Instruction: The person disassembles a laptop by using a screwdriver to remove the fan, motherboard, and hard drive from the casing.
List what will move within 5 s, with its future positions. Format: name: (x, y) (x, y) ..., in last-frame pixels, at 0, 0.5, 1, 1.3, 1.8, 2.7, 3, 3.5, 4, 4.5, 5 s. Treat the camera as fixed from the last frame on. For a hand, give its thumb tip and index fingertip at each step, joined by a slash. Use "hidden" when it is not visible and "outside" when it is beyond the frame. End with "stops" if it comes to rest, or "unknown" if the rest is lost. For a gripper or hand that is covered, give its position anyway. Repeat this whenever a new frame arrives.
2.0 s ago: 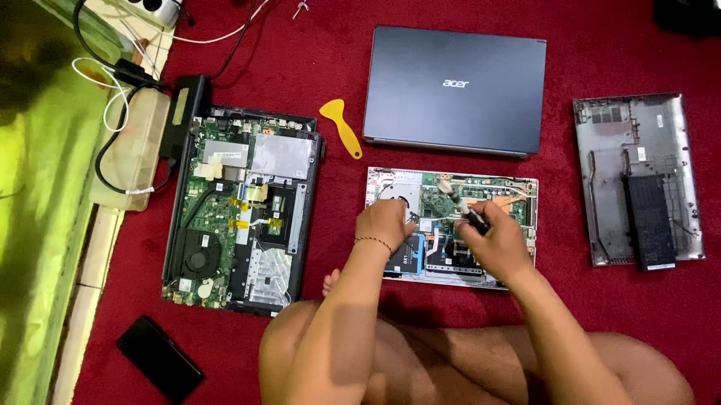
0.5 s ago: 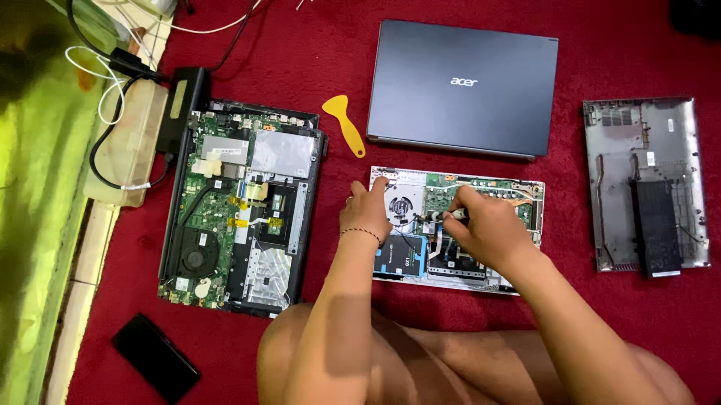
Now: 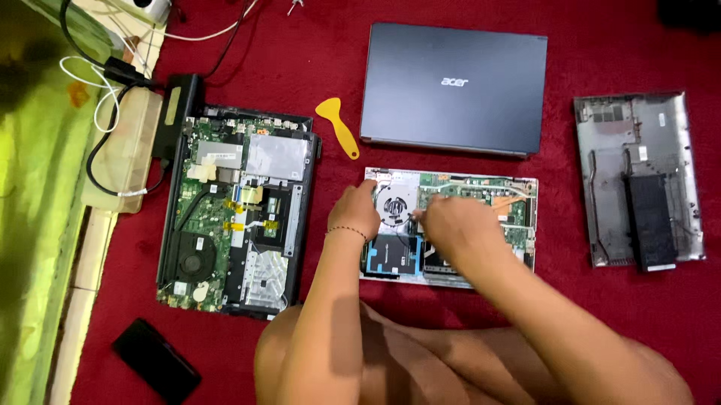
black and white screwdriver: (417, 216) hidden hidden hidden hidden (401, 177) (401, 178) (376, 183) hidden hidden hidden
left hand: (372, 214)/(377, 186) (372, 213)/(378, 189) (376, 212)/(385, 208) (370, 197)/(376, 192) (384, 208)/(390, 204) (356, 181)/(358, 181) (358, 182)/(360, 186) (353, 176)/(357, 181) (356, 181)/(360, 182) (355, 183)/(359, 184) (358, 187)/(363, 188)
right hand: (425, 218)/(439, 210) (426, 215)/(419, 198) (426, 218)/(418, 200) (428, 219)/(414, 199) (431, 209)/(430, 197) (405, 177)/(416, 172) (404, 178)/(415, 173) (390, 189)/(392, 186) (381, 170)/(380, 152) (386, 173)/(381, 157) (373, 177)/(378, 160)

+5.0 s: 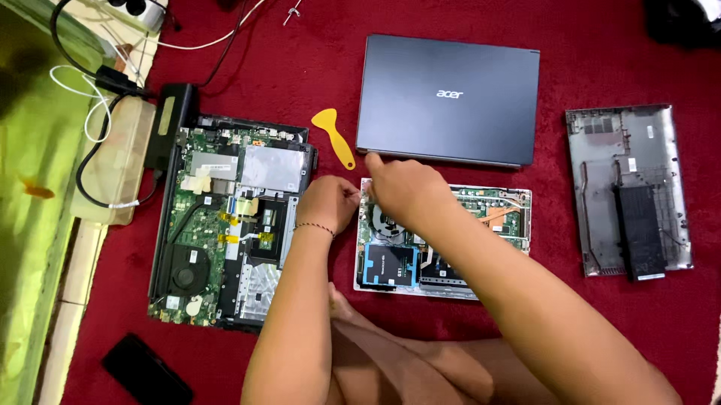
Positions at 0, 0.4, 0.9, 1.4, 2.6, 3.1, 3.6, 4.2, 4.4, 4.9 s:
black and white screwdriver: hidden hidden (402, 194) (418, 197) (409, 192) (430, 181) (440, 183) (582, 275) (575, 254) (486, 188)
left hand: (356, 198)/(360, 199) (356, 195)/(360, 197) (362, 197)/(365, 199) (371, 195)/(373, 196) (364, 189)/(365, 196) (371, 182)/(377, 180) (382, 175)/(385, 174) (406, 203)/(408, 209) (393, 201)/(392, 207) (411, 201)/(408, 198)
right hand: (372, 190)/(376, 172) (385, 193)/(375, 171) (407, 198)/(410, 192) (422, 202)/(428, 195) (410, 195)/(420, 191) (442, 183)/(443, 178) (457, 182)/(460, 177) (603, 290)/(600, 292) (588, 256)/(592, 258) (490, 192)/(495, 187)

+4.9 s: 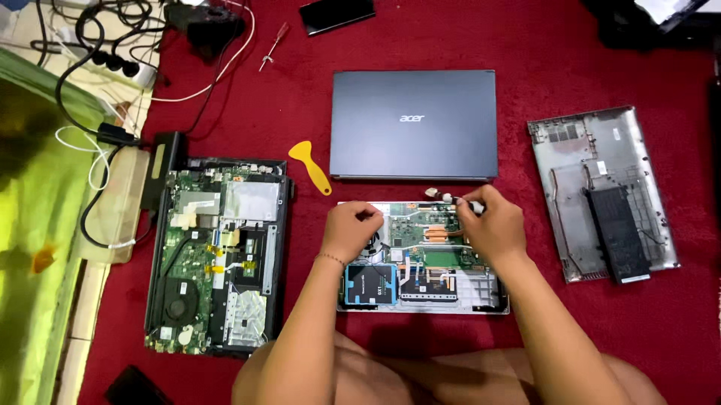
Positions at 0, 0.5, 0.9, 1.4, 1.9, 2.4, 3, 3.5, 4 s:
black and white screwdriver: (454, 200) (458, 227) (465, 253) (599, 360) (641, 351) (625, 327) (623, 323) (616, 317) (595, 312)
silver laptop cooling fan: (377, 239) (377, 239) (377, 239) (377, 239) (377, 239) (388, 231) (366, 222) (359, 204) (362, 186)
left hand: (382, 220)/(380, 216) (387, 210)/(390, 206) (413, 231)/(411, 226) (503, 251)/(500, 252) (561, 249)/(556, 247) (381, 242)/(397, 215) (373, 244)/(366, 186) (353, 207)/(335, 169) (361, 191)/(337, 169)
right hand: (457, 204)/(462, 198) (467, 229)/(471, 225) (477, 255)/(482, 247) (610, 368)/(610, 367) (663, 376)/(666, 380) (648, 353)/(653, 356) (646, 348)/(652, 351) (641, 344)/(645, 344) (584, 340)/(603, 319)

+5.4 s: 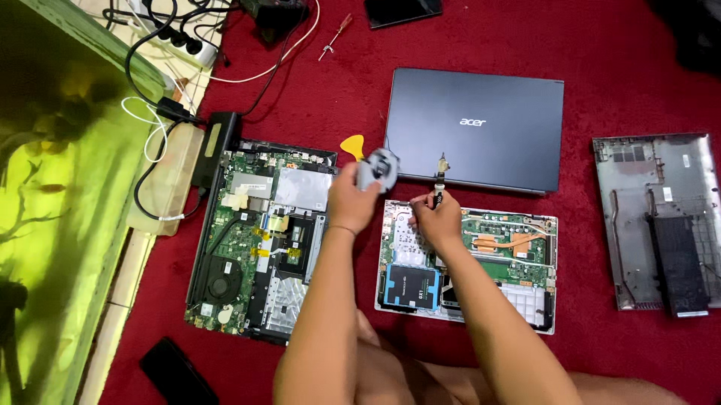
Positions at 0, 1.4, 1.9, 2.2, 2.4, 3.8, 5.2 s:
black and white screwdriver: (439, 182) (467, 185) outside outside hidden (432, 239) (594, 255)
silver laptop cooling fan: (377, 170) (363, 201) (633, 230) (675, 258) (676, 260) (686, 263) (686, 263)
left hand: (383, 191)/(375, 173) (362, 198)/(361, 187) (440, 255)/(435, 259) (396, 256)/(391, 259) (409, 264)/(405, 245) (410, 263)/(416, 267) (441, 261)/(433, 246)
right hand: (416, 205)/(428, 209) (439, 194)/(457, 177) (654, 242)/(679, 266) (705, 261)/outside (698, 265)/outside (441, 262)/(440, 256) (607, 274)/(602, 248)

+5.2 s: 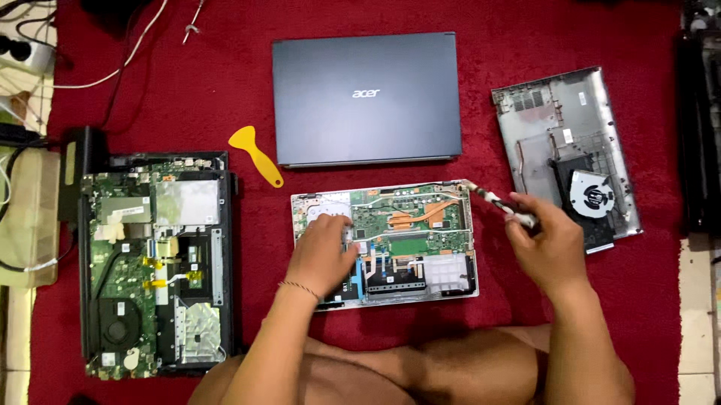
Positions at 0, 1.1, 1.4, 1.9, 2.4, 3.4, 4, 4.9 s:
black and white screwdriver: (504, 207) (497, 201) (485, 195) (476, 189) (481, 191) (480, 189) (496, 194) (468, 181)
left hand: (359, 243)/(350, 228) (420, 294)/(426, 270) (424, 285)/(426, 269) (422, 284)/(425, 264) (421, 298)/(425, 262) (421, 296)/(426, 258) (422, 250)/(427, 232) (289, 229)/(296, 224)
right hand: (516, 223)/(510, 198) (513, 199)/(520, 202) (489, 194)/(498, 189) (480, 191)/(480, 191) (481, 194)/(495, 175) (483, 191)/(473, 161) (500, 198)/(513, 192) (473, 181)/(482, 175)

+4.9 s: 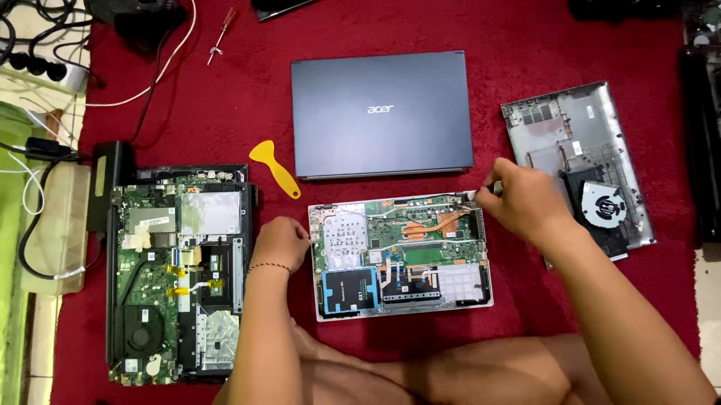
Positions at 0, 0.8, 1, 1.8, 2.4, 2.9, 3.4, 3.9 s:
black and white screwdriver: (478, 194) (476, 193) (474, 194) (478, 191) (465, 196) stops
left hand: (303, 241)/(309, 236) (294, 241)/(300, 247) (294, 242)/(300, 250) (300, 238)/(306, 240) (333, 224)/(333, 223) (345, 215)/(355, 203) (363, 218)/(365, 209) (366, 220)/(372, 208)
right hand: (483, 194)/(491, 188) (481, 193)/(490, 188) (478, 194)/(487, 188) (482, 192)/(490, 186) (474, 194)/(494, 198) (468, 191)/(461, 172) (471, 188)/(469, 171) (475, 190)/(479, 174)

